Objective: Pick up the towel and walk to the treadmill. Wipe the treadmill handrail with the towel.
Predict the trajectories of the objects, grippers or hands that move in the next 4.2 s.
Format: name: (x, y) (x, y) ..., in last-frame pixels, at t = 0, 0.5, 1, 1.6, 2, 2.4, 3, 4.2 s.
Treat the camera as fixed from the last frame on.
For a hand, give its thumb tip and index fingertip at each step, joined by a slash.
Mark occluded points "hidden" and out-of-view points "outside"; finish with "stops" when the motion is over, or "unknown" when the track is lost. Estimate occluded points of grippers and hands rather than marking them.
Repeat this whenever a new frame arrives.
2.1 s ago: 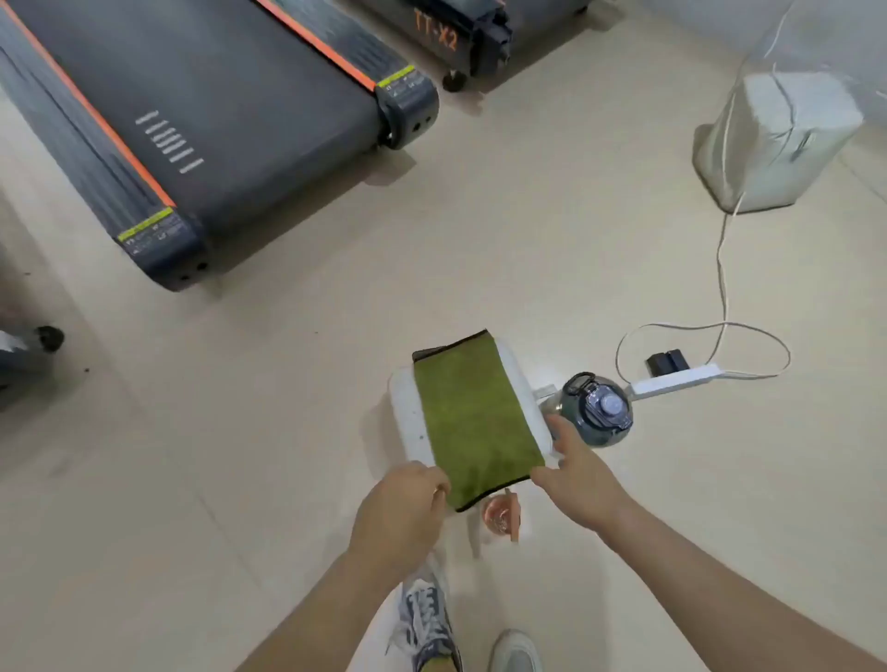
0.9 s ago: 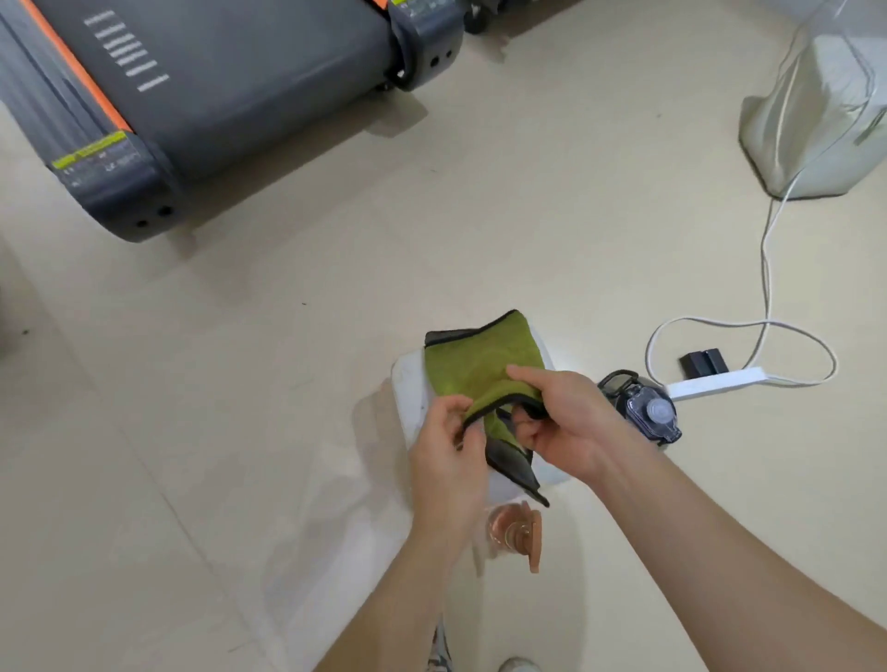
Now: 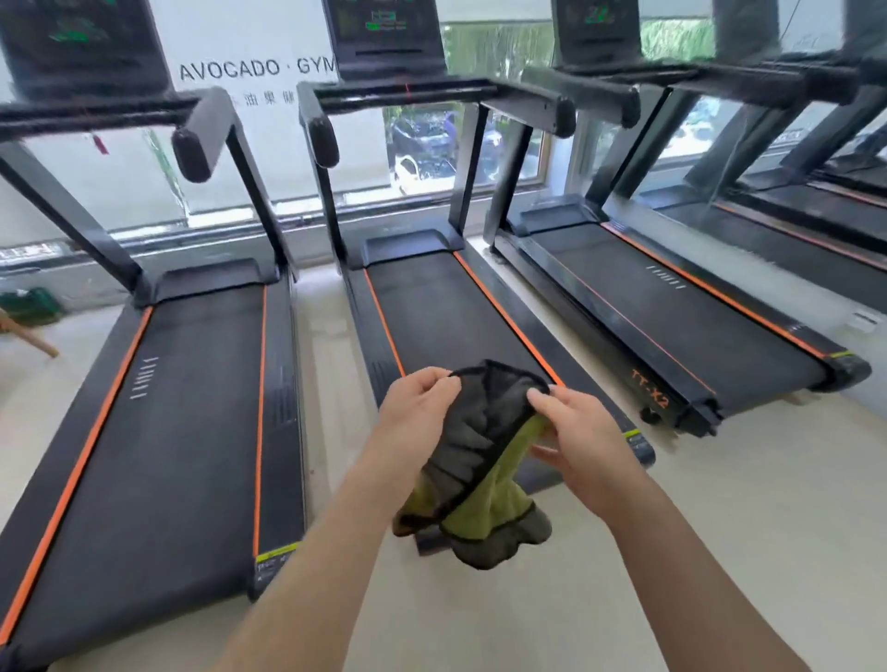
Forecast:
green and dark gray towel: (480, 464) (414, 303) (274, 273) (98, 217) (84, 174) (50, 80) (107, 29) (192, 141)
left hand: (460, 378)/(476, 390) (404, 243)/(403, 271) (223, 226)/(242, 236) (50, 144)/(75, 151) (61, 137)/(65, 138) (24, 56)/(34, 63) outside (183, 126)/(184, 114)
right hand: (526, 394)/(511, 411) (440, 294)/(429, 282) (258, 205)/(248, 215) (97, 205)/(92, 201) (82, 146)/(66, 138) (28, 41)/(31, 41) outside (200, 119)/(202, 125)

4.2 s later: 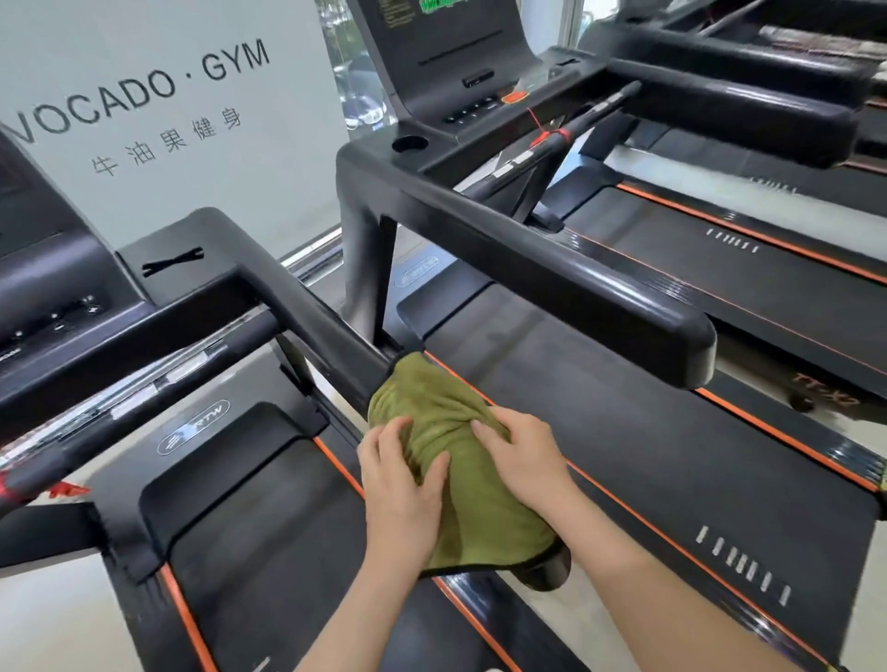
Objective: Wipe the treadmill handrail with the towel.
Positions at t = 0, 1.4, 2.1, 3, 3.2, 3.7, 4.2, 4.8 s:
green and dark gray towel: (460, 471) (436, 456) (304, 323) (341, 393) (289, 348) (363, 404) (421, 405) (320, 346)
left hand: (445, 457)/(417, 419) (443, 475)/(461, 412) (247, 331)/(238, 329) (241, 320)/(234, 333) (247, 336)/(232, 339) (325, 368)/(344, 328) (377, 329)/(381, 315) (279, 327)/(287, 315)
right hand: (473, 421)/(466, 424) (423, 484)/(464, 431) (338, 306)/(354, 333) (319, 372)/(343, 304) (267, 328)/(275, 260) (383, 401)/(387, 339) (485, 357)/(459, 325) (317, 361)/(349, 307)

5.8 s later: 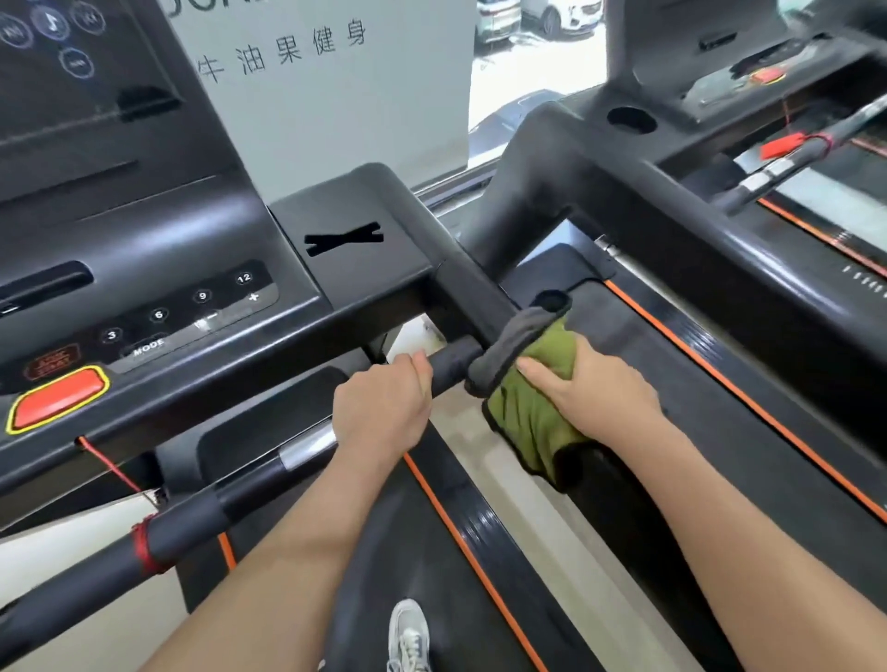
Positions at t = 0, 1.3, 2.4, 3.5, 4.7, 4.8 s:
green and dark gray towel: (534, 398) (464, 270) (472, 305) (374, 231) (509, 364) (543, 405)
left hand: (397, 401)/(398, 397) (472, 298)/(486, 279) (468, 248)/(473, 247) (390, 155)/(377, 181) (538, 291)/(499, 312) (592, 342)/(548, 352)
right hand: (521, 359)/(557, 340) (472, 321)/(505, 264) (480, 315)/(515, 269) (368, 187)/(405, 179) (512, 395)/(563, 351) (543, 438)/(589, 389)

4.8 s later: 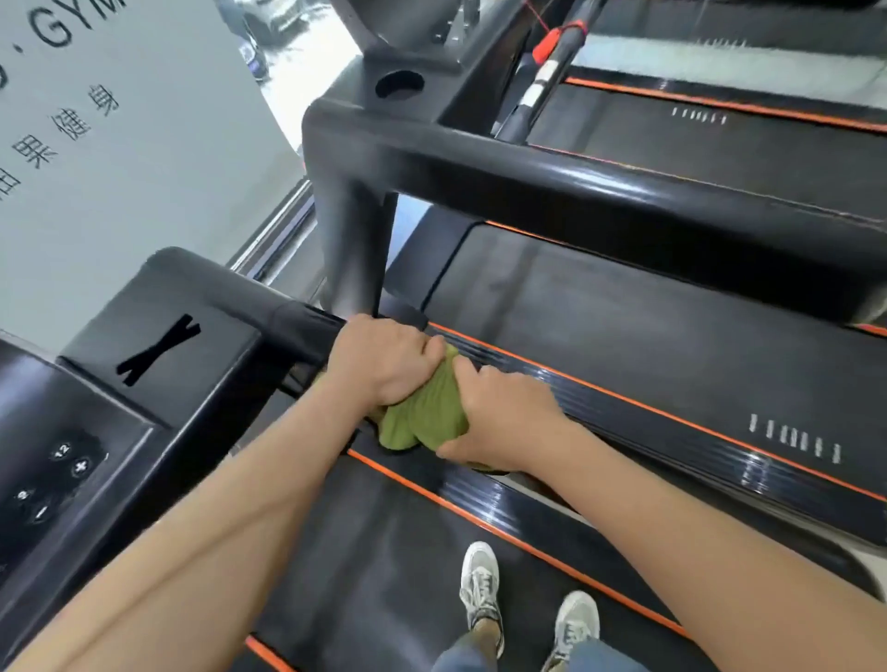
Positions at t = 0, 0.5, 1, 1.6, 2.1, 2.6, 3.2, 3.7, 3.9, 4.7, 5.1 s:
green and dark gray towel: (423, 409) (757, 572) (646, 507) (635, 508) (407, 398) (413, 417) (276, 342) (218, 351) (205, 337) (159, 316) (189, 308)
left hand: (436, 331)/(411, 353) (819, 498)/(732, 487) (596, 547)/(625, 439) (603, 529)/(629, 447) (397, 433)/(385, 337) (377, 404)/(385, 344) (226, 373)/(213, 348) (310, 467)/(280, 484) (264, 427)/(265, 474) (141, 389)/(139, 373) (106, 390)/(85, 351)
right hand: (431, 441)/(455, 372) (800, 630)/(783, 560) (701, 575)/(720, 483) (648, 569)/(675, 449) (403, 432)/(427, 344) (396, 401)/(436, 370) (200, 289)/(235, 270) (179, 356)/(176, 302) (146, 303)/(128, 283) (167, 373)/(152, 356) (64, 345)/(61, 339)

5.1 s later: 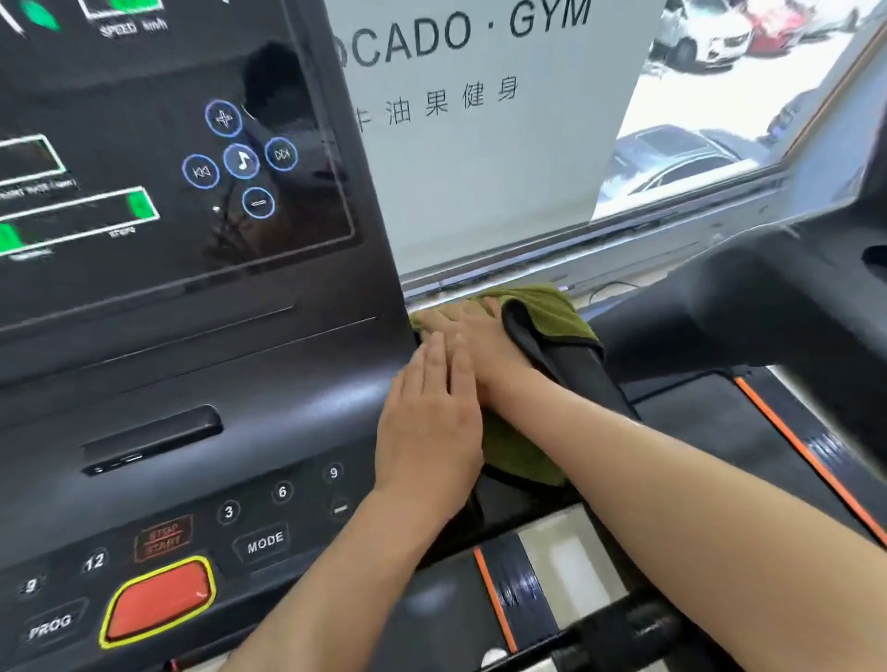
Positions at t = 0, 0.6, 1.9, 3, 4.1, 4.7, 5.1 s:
green and dark gray towel: (541, 374) (638, 497) (511, 395) (518, 388) (539, 434) (586, 471) (558, 445)
left hand: (447, 422)/(443, 359) (600, 466)/(594, 400) (514, 516)/(509, 504) (475, 429)/(486, 373) (519, 326)/(493, 292) (643, 365)/(613, 383) (569, 309)/(554, 281)
right hand: (426, 335)/(419, 319) (594, 387)/(602, 347) (501, 424)/(522, 423) (534, 392)/(529, 373) (545, 318)/(544, 299) (648, 413)/(638, 439) (574, 306)/(552, 303)

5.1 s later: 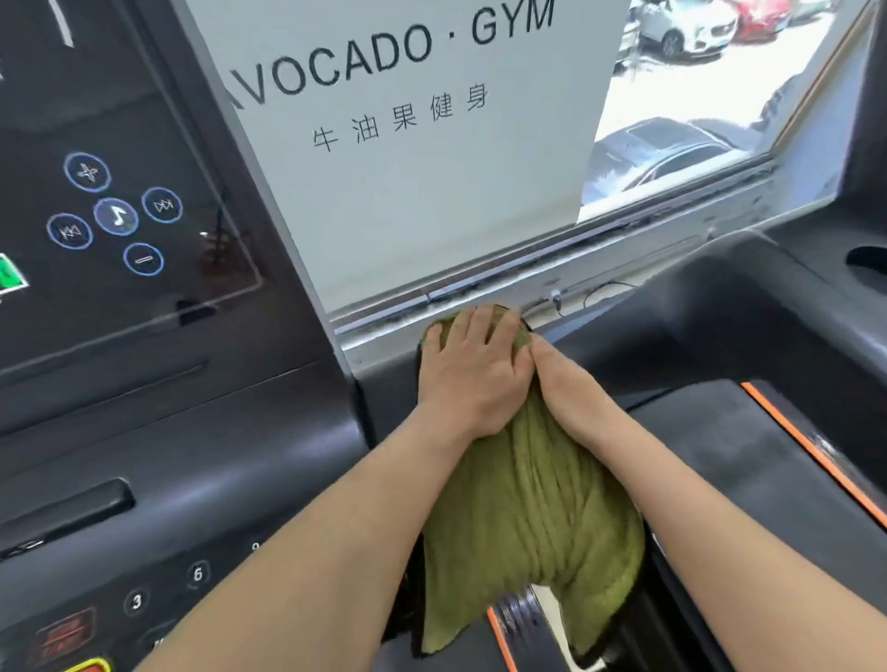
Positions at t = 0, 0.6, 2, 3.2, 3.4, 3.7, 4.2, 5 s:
green and dark gray towel: (520, 492) (508, 498) outside outside (593, 633) outside outside outside
left hand: (524, 341)/(511, 308) (438, 403)/(400, 359) outside outside/(543, 668) outside/(597, 632) outside outside outside
right hand: (530, 337)/(511, 331) (420, 357)/(410, 345) outside outside/(615, 625) (617, 652)/(603, 585) outside/(512, 631) outside/(561, 647) outside

